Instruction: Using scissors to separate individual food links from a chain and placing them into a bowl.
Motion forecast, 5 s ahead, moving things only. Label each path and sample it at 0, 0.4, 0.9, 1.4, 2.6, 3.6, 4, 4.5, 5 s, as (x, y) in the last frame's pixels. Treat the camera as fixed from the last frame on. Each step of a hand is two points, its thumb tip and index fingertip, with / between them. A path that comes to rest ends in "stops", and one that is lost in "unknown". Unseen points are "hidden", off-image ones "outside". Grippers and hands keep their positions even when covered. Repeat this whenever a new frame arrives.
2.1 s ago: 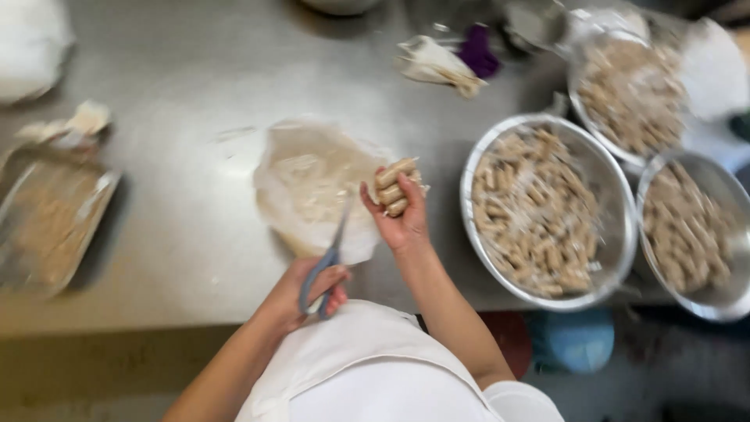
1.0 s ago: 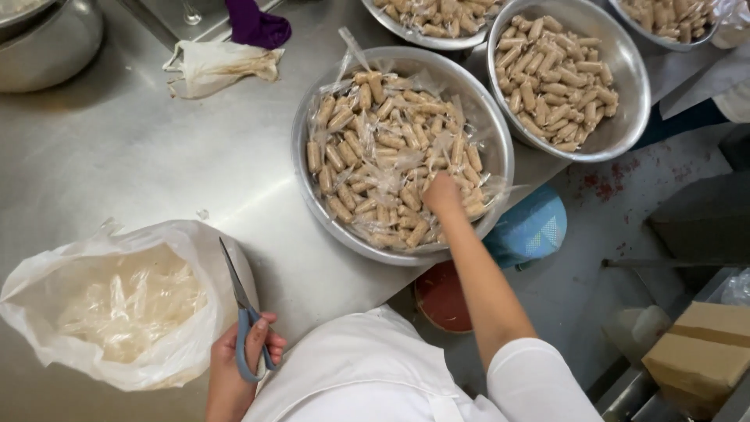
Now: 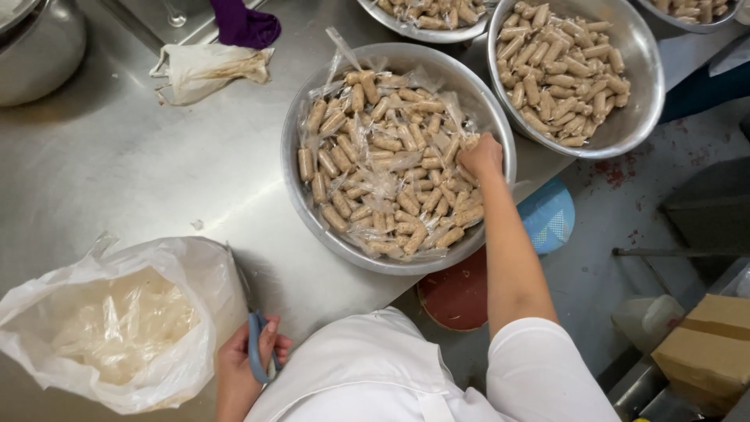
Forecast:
blue-handled scissors: (254, 319) (264, 307) (268, 301) (249, 301) (190, 359) outside (140, 418) outside outside
handful of sausage links: (471, 145) (455, 135) (432, 115) (446, 73) (206, 255) (145, 332) (154, 335) (143, 335) (128, 355)
left hand: (272, 322)/(280, 322) (285, 313)/(290, 316) (286, 310)/(291, 314) (268, 307)/(273, 309) (207, 392)/(194, 391) outside outside outside outside
right hand: (461, 153)/(479, 147) (446, 141)/(461, 138) (417, 138)/(432, 106) (445, 91)/(447, 58) (223, 284)/(192, 254) (174, 354)/(136, 332) (177, 348)/(135, 326) (163, 350)/(128, 322) (150, 368)/(115, 342)

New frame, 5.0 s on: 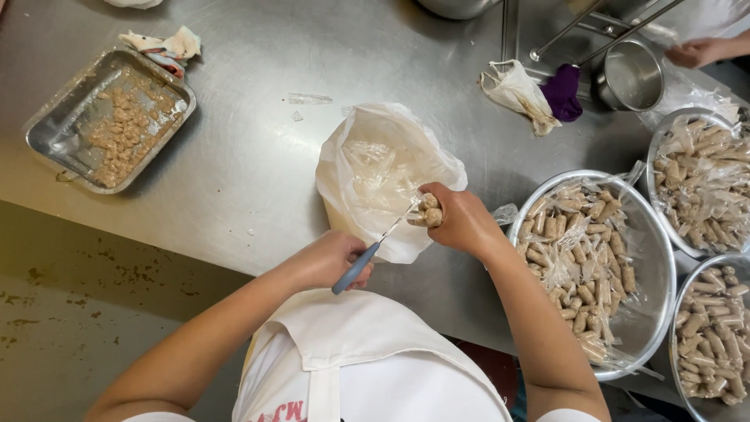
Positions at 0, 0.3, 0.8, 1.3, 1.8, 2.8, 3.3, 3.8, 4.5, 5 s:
blue-handled scissors: (376, 245) (373, 251) (370, 253) (372, 251) (370, 251) (411, 250) (404, 244) (396, 241) (397, 246) (391, 247)
handful of sausage links: (428, 211) (423, 215) (432, 207) (428, 210) (415, 224) (473, 169) (471, 172) (470, 176) (458, 185) (456, 206)
left hand: (371, 275)/(368, 274) (369, 282)/(364, 279) (363, 287)/(360, 284) (364, 285)/(359, 282) (366, 280)/(360, 281) (420, 270)/(416, 284) (410, 263)/(406, 278) (404, 258)/(402, 271) (404, 269)/(405, 280) (400, 265)/(399, 275)
right hand: (437, 232)/(423, 195) (433, 236)/(421, 201) (439, 228)/(431, 200) (439, 232)/(434, 209) (429, 242)/(421, 224) (468, 163)/(470, 151) (465, 161)/(471, 160) (463, 169)/(467, 160) (446, 179)/(459, 170) (453, 203)/(455, 202)

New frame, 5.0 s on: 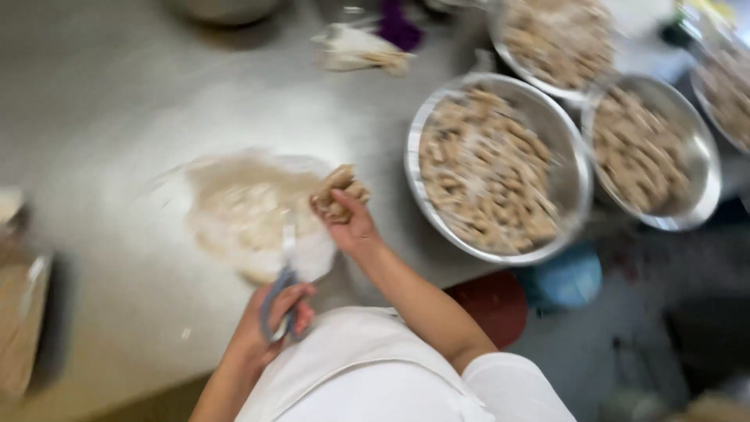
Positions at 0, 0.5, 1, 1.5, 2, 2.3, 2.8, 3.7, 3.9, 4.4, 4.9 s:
blue-handled scissors: (287, 275) (300, 243) (335, 237) (345, 230) (358, 227) (356, 224) (359, 227) (346, 272) (331, 265) (285, 294) (283, 284)
handful of sausage links: (339, 195) (701, 108) hidden hidden hidden hidden hidden hidden hidden hidden hidden
handful of sausage links: hidden hidden hidden (522, 170) (534, 169) (583, 144) (514, 181) (463, 159) (386, 176) (319, 193) (313, 198)
left hand: (305, 285)/(312, 293) (313, 254)/(321, 264) (348, 245)/(353, 255) (358, 238)/(363, 248) (371, 234)/(376, 243) (370, 233)/(375, 242) (375, 234)/(379, 243) (357, 291)/(353, 275) (345, 296)/(325, 292) (294, 323)/(296, 317) (293, 312)/(290, 309)
right hand: (334, 194)/(336, 192) (692, 109)/(685, 128) (541, 206)/(540, 210) (520, 179)/(522, 169) (528, 183)/(538, 160) (564, 149)/(591, 141) (521, 195)/(516, 177) (447, 191)/(453, 159) (390, 206)/(377, 173) (333, 203)/(322, 182) (333, 198)/(321, 186)

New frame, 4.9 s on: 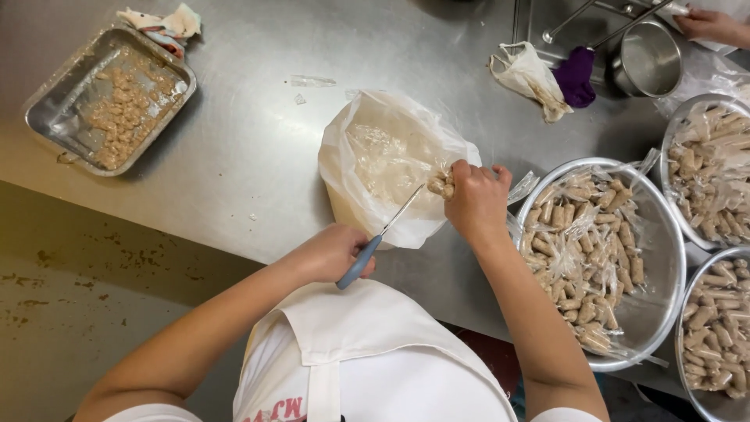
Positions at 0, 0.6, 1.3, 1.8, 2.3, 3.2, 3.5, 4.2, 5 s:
blue-handled scissors: (379, 238) (381, 235) (399, 244) (415, 240) (414, 243) (402, 239) (397, 236) (387, 219) (463, 231)
handful of sausage links: (442, 183) (429, 200) (500, 162) (501, 159) (496, 164) (471, 183) (457, 189) outside hidden
left hand: (376, 267)/(368, 262) (376, 265)/(374, 265) (405, 272)/(406, 279) (423, 261)/(418, 275) (419, 268)/(416, 282) (411, 260)/(409, 273) (404, 253)/(403, 266) (392, 234)/(392, 247) (473, 242)/(465, 254)
right hand: (458, 193)/(458, 177) (445, 190)/(440, 188) (488, 162)/(495, 149) (494, 152)/(497, 140) (488, 156)/(495, 146) (462, 177)/(473, 167) (446, 184)/(459, 173) outside/(741, 314) (632, 299)/(632, 294)

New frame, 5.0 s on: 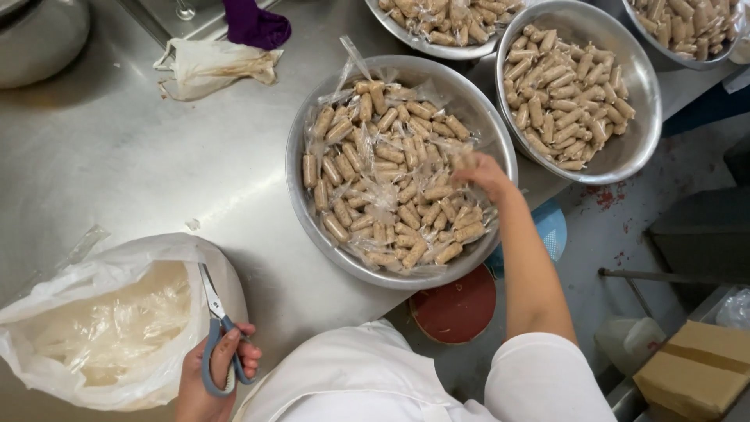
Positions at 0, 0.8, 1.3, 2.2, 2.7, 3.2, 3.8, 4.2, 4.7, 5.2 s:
blue-handled scissors: (219, 325) (228, 314) (221, 328) (208, 358) (169, 402) (117, 390) (176, 355) (213, 339) (197, 346) (213, 339)
small bunch of wrapped sausage links: (462, 163) (416, 140) hidden hidden hidden hidden hidden hidden hidden hidden
single sausage link: hidden hidden hidden (200, 265) (146, 342) (390, 207) (623, 78) stops
handful of sausage links: hidden hidden hidden hidden hidden hidden hidden (408, 166) (457, 120) (430, 119)
right hand: (452, 180)/(454, 170) (414, 160)/(419, 142) (545, 87)/(551, 75) (206, 268)/(187, 250) (155, 341)/(127, 326) (482, 106)/(528, 67) (393, 156)/(402, 142) (401, 185)/(405, 166) (447, 131)/(444, 133) (419, 139)/(434, 117)

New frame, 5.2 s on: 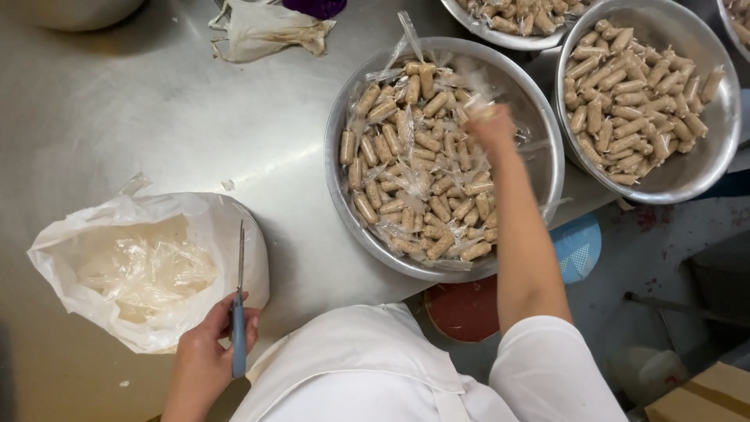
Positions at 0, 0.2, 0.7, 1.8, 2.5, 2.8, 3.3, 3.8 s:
blue-handled scissors: (239, 300) (232, 297) (246, 311) (179, 368) (133, 384) (155, 377) (142, 374) outside
handful of sausage links: (482, 113) (538, 117) (448, 173) (208, 254) (198, 267) (200, 267) (200, 284) (148, 250)
left hand: (254, 328)/(244, 298) (250, 323)/(243, 296) (258, 338)/(250, 305) (191, 406)/(190, 390) (144, 417)/(156, 410) (166, 413)/(171, 403) (152, 408)/(165, 400) outside
right hand: (466, 132)/(485, 111) (512, 107)/(520, 102) (440, 183)/(445, 161) (219, 268)/(199, 244) (212, 271)/(183, 256) (213, 272)/(187, 258) (212, 282)/(183, 276) (130, 240)/(127, 225)

